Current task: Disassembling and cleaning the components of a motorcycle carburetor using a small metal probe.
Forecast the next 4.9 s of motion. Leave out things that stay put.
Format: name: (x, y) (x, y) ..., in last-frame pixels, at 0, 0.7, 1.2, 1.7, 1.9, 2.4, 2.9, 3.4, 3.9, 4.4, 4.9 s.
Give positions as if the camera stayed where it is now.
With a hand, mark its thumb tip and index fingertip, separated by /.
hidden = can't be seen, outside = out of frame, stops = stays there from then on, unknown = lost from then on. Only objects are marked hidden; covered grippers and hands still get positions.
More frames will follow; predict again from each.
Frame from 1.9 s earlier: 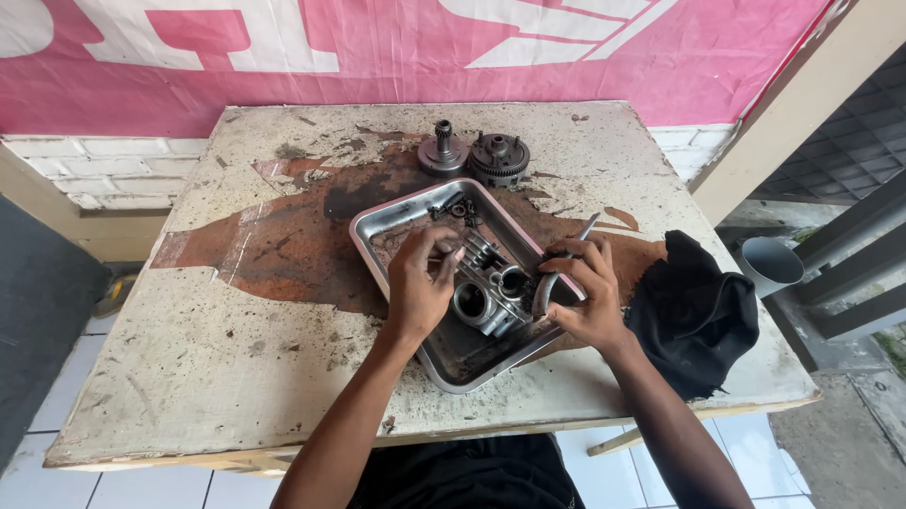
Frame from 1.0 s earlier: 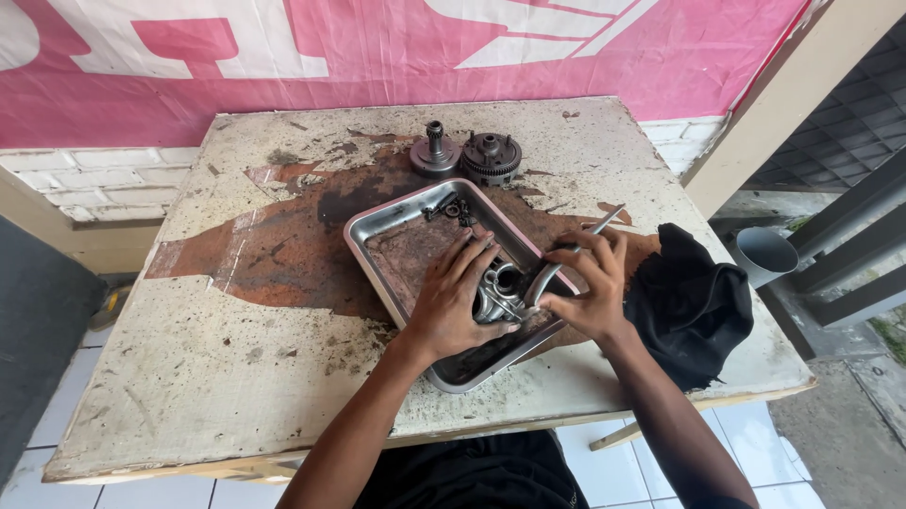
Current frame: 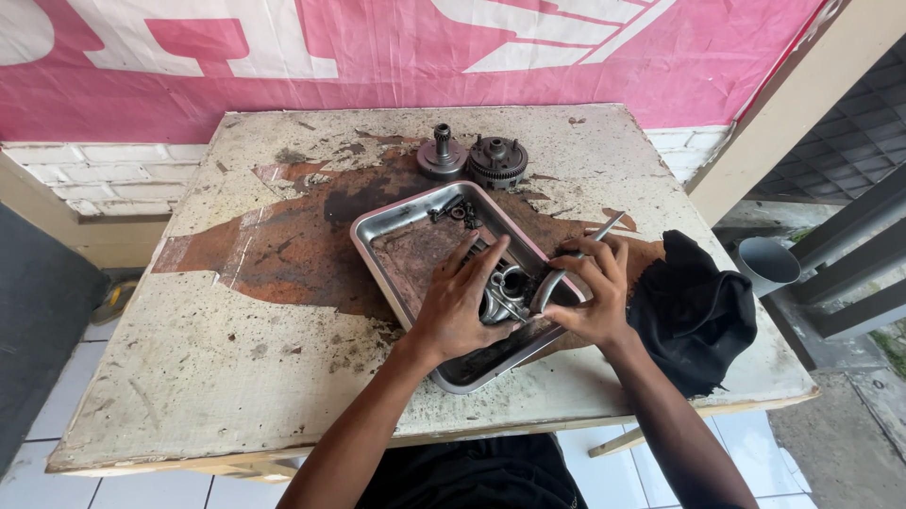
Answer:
long curved metal probe: (572, 259) (573, 260) (567, 265) (569, 264) (560, 269) (581, 248) (588, 249) (590, 245) (563, 258) stops
left hand: (516, 323)/(507, 237) (517, 320)/(505, 262) (511, 321)/(502, 251) (515, 321)/(511, 257) stops
right hand: (534, 318)/(550, 264) (532, 325)/(548, 266) (523, 328)/(543, 272) (523, 327)/(545, 272) (519, 331)/(534, 280) (534, 295)/(559, 253) (543, 288)/(566, 253) (545, 283)/(566, 252) (529, 309)/(543, 267) (530, 303)/(545, 257) (536, 308)/(549, 264)

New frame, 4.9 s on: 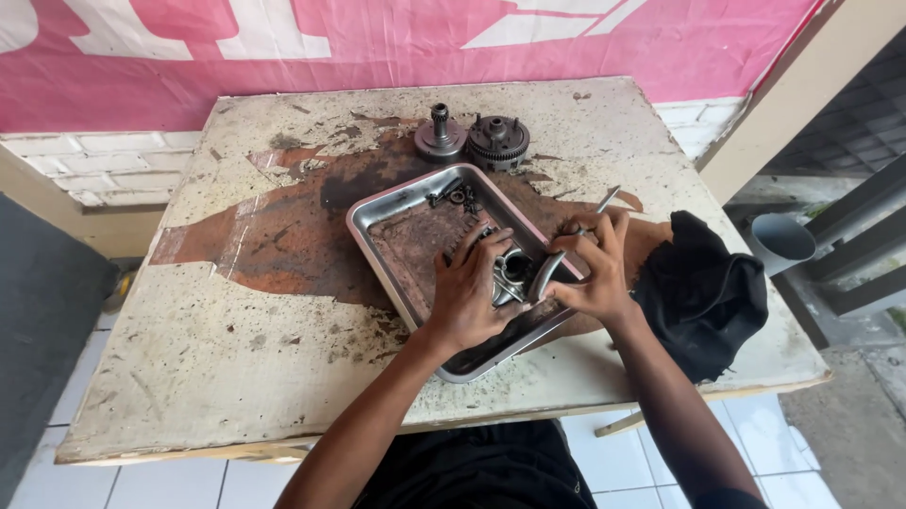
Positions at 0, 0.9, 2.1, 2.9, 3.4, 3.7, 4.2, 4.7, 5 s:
long curved metal probe: (569, 242) (609, 220) (601, 230) (571, 246) (595, 234) (548, 273) (549, 262) (551, 260) (563, 244)
left hand: (527, 302)/(511, 247) (522, 305)/(508, 250) (525, 312)/(513, 252) (532, 279)/(516, 254) (530, 269)/(518, 256) (516, 312)/(521, 251) stops
right hand: (535, 297)/(549, 251) (556, 261)/(587, 228) (552, 264)/(581, 231) (541, 270)/(556, 242) (562, 296)/(576, 235) (521, 357)/(534, 286) (507, 340)/(528, 273) (505, 337)/(527, 275) (514, 316)/(541, 254)

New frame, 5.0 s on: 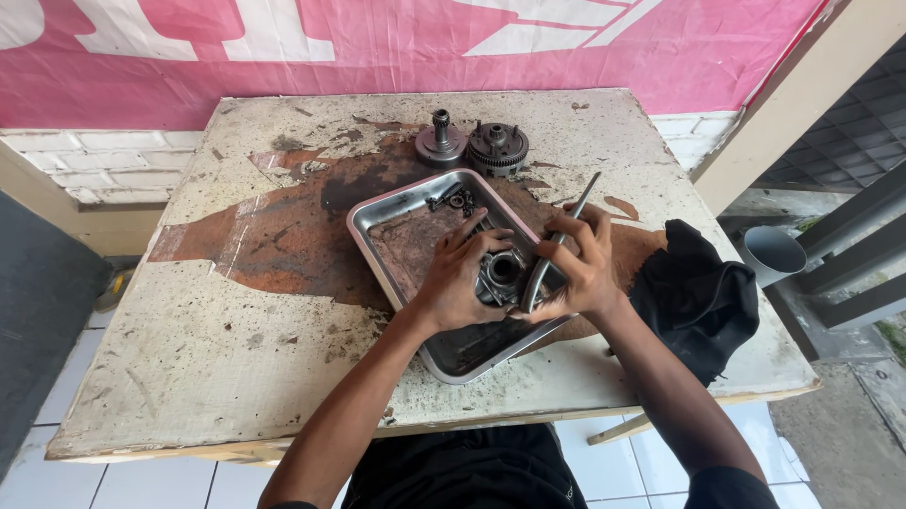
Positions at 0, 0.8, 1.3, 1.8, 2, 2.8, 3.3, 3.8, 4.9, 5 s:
long curved metal probe: (556, 242) (549, 259) (546, 249) (555, 243) (571, 244) (534, 261) (538, 262) (543, 250) (550, 245) (549, 252)
right hand: (507, 313)/(534, 252) (502, 330)/(527, 274) (507, 323)/(523, 259) (515, 322)/(532, 255) (519, 318)/(546, 255) (496, 340)/(513, 275) (500, 338)/(514, 275) (497, 330)/(517, 265) (505, 323)/(525, 259) (500, 329)/(525, 268)

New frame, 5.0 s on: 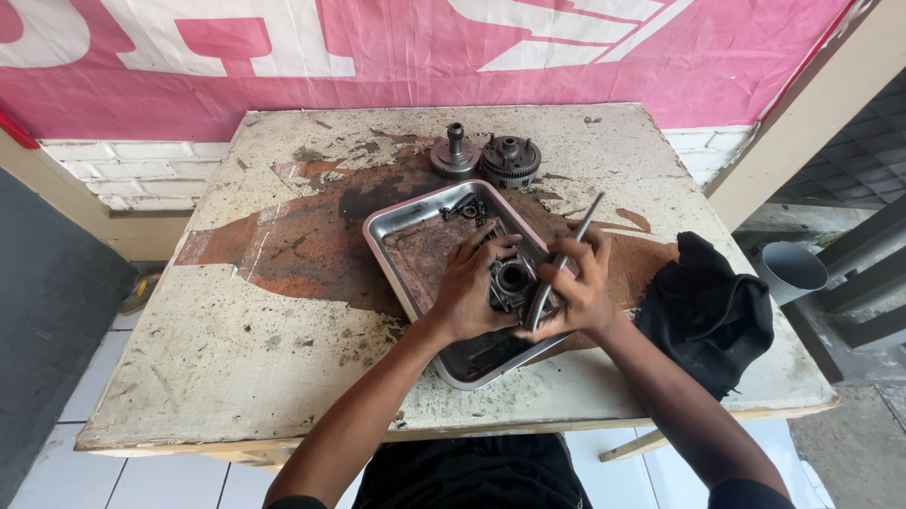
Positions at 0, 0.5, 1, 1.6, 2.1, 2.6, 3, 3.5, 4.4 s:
long curved metal probe: (561, 259) (544, 274) (564, 255) (548, 273) (559, 259) (543, 283) (573, 258) (549, 281) (574, 257)
right hand: (512, 333)/(537, 273) (505, 343)/(522, 287) (515, 328)/(537, 271) (503, 338)/(526, 283) (507, 330)/(532, 274) (501, 345)/(523, 297) (514, 320)/(545, 270) (505, 344)/(526, 292) (515, 320)/(549, 272)

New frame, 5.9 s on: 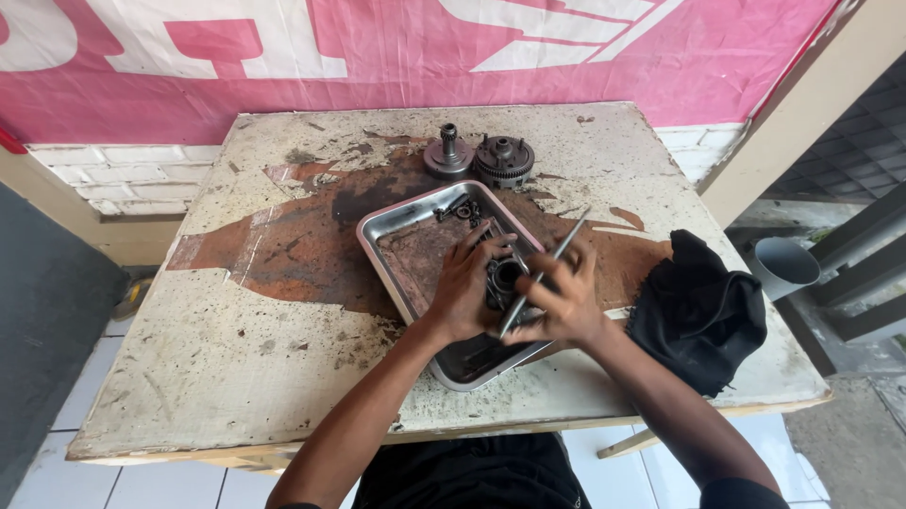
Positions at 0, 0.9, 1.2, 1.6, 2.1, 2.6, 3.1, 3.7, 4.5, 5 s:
long curved metal probe: (541, 273) (550, 265) (551, 259) (557, 257) (540, 272) (569, 249) (564, 258) (564, 249) (560, 250) (589, 242)
left hand: (517, 310)/(511, 255) (522, 307)/(514, 253) (527, 326)/(510, 254) (529, 318)/(511, 253) (515, 312)/(511, 256) (530, 309)/(512, 255) (535, 318)/(513, 254) (523, 308)/(513, 255) (528, 311)/(511, 255) (521, 306)/(511, 256)
right hand: (493, 336)/(518, 289) (501, 333)/(527, 282) (503, 331)/(531, 275) (506, 327)/(532, 270) (495, 343)/(518, 289) (515, 320)/(545, 264) (505, 319)/(539, 271) (507, 318)/(536, 246) (505, 319)/(536, 248) (528, 304)/(567, 239)

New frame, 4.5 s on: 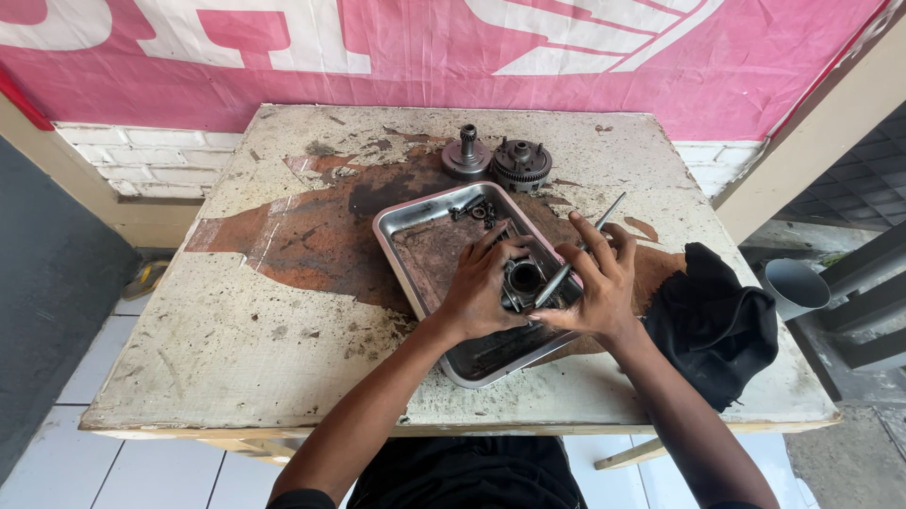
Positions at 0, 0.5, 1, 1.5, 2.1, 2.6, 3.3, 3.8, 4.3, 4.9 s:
long curved metal probe: (578, 252) (607, 245) (583, 251) (565, 269) (603, 237) (573, 262) (583, 257) (579, 260) (588, 260) (589, 258)
right hand: (519, 318)/(553, 249) (543, 304)/(585, 241) (532, 322)/(558, 256) (524, 337)/(541, 283) (547, 297)/(577, 250) (524, 326)/(550, 281) (531, 324)/(556, 266) (525, 327)/(549, 265) (532, 322)/(560, 273) (531, 318)/(560, 272)

